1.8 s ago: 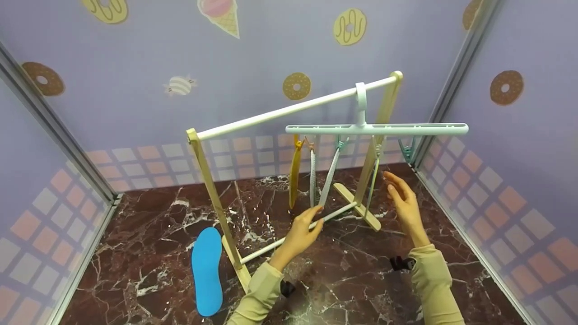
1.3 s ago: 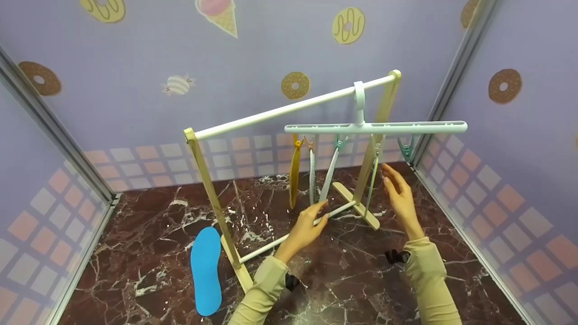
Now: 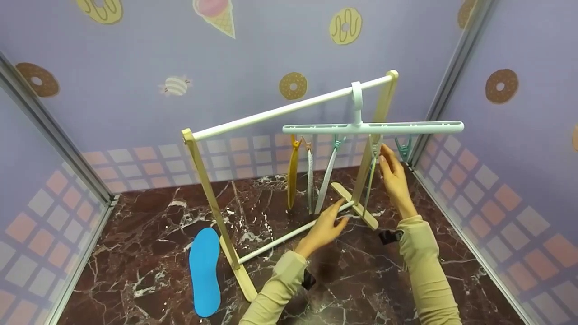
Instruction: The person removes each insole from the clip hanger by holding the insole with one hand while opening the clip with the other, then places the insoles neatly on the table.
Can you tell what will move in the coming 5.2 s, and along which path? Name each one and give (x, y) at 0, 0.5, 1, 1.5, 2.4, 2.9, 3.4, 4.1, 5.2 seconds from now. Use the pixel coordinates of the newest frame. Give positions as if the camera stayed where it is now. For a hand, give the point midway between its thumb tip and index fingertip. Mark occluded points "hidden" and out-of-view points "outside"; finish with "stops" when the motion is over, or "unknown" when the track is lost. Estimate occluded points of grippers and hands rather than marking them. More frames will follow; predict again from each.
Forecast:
pale green insole: (369, 185) (369, 185) (369, 185) (369, 185) (369, 186) (368, 186) (369, 188) (366, 191) (365, 199)
left hand: (343, 203) (352, 201) (359, 200) (362, 198) (364, 194) (360, 197) (362, 198) (359, 204) (357, 207)
right hand: (378, 148) (378, 140) stops

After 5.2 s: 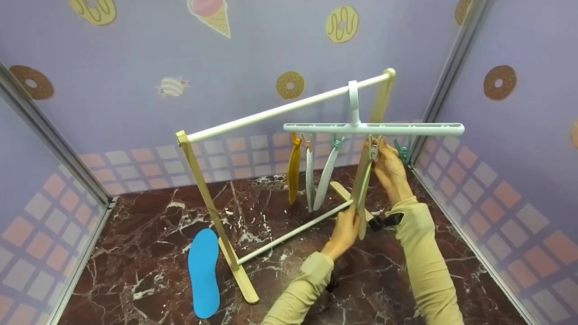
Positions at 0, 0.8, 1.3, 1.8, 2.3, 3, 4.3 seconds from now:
pale green insole: (363, 199) (355, 200) (353, 201) (347, 205) (334, 211) (313, 217) (303, 223)
left hand: (355, 206) (347, 205) (345, 207) (339, 210) (325, 217) (305, 222) (291, 228)
right hand: (373, 135) (373, 134) (375, 133) (378, 133) (381, 138) (385, 142) (372, 171)

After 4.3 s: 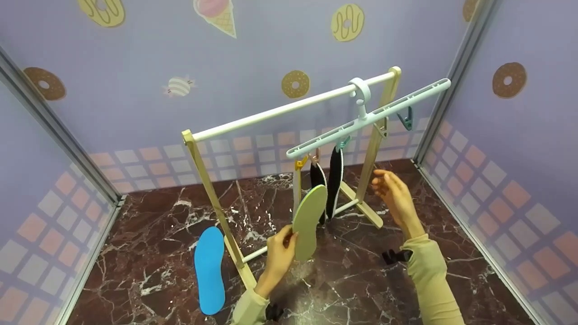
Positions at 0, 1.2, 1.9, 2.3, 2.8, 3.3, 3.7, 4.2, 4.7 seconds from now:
pale green insole: (308, 222) (268, 229) (238, 230) (223, 232) (199, 236) (202, 239) (205, 245) (208, 253) (211, 260)
left hand: (295, 226) (254, 231) (226, 232) (211, 232) (189, 240) (189, 245) (192, 242) (194, 247) (198, 251)
right hand: (377, 170) (372, 186) (372, 189) (372, 189) (375, 189) (377, 190) (376, 191) (374, 192) (371, 196)

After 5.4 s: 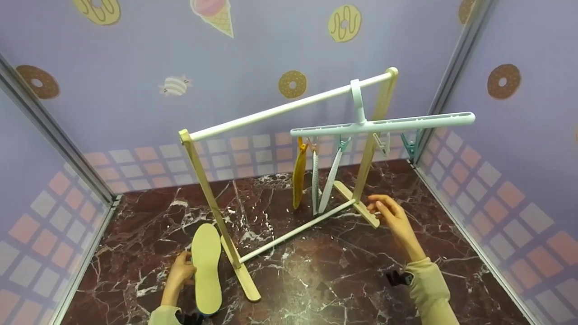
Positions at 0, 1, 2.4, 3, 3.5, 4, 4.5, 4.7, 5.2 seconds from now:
left hand: (191, 260) (187, 264) (208, 244) (238, 244) (265, 237) (278, 216) (294, 200) (300, 197) (311, 192)
right hand: (369, 196) (371, 197) (370, 197) (370, 198) (368, 194) (364, 191) (360, 182) (358, 178) (356, 167)

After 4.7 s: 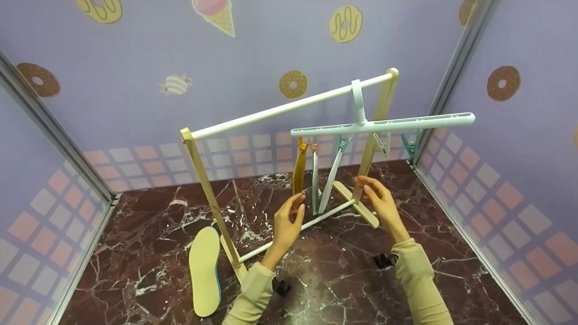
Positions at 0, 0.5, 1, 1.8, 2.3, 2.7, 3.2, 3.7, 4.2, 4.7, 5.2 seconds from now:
left hand: (300, 196) (311, 192) (317, 190) (319, 188) (318, 187) (318, 190) (319, 191) (321, 192) (324, 192) (327, 195) (326, 198)
right hand: (358, 178) (356, 167) (357, 159) (355, 150) (353, 143) (350, 139) (346, 136) stops

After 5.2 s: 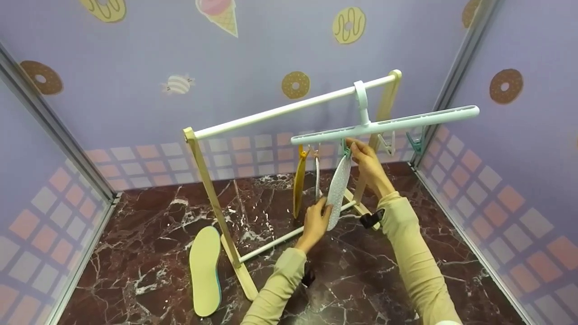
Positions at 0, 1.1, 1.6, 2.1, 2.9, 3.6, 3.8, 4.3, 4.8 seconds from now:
white textured insole: (338, 191) (338, 193) (337, 196) (336, 197) (332, 198) (325, 197) (321, 198) (313, 203) (308, 204)
left hand: (327, 200) (327, 202) (325, 204) (323, 205) (321, 206) (315, 207) (312, 209) (303, 214) (299, 215)

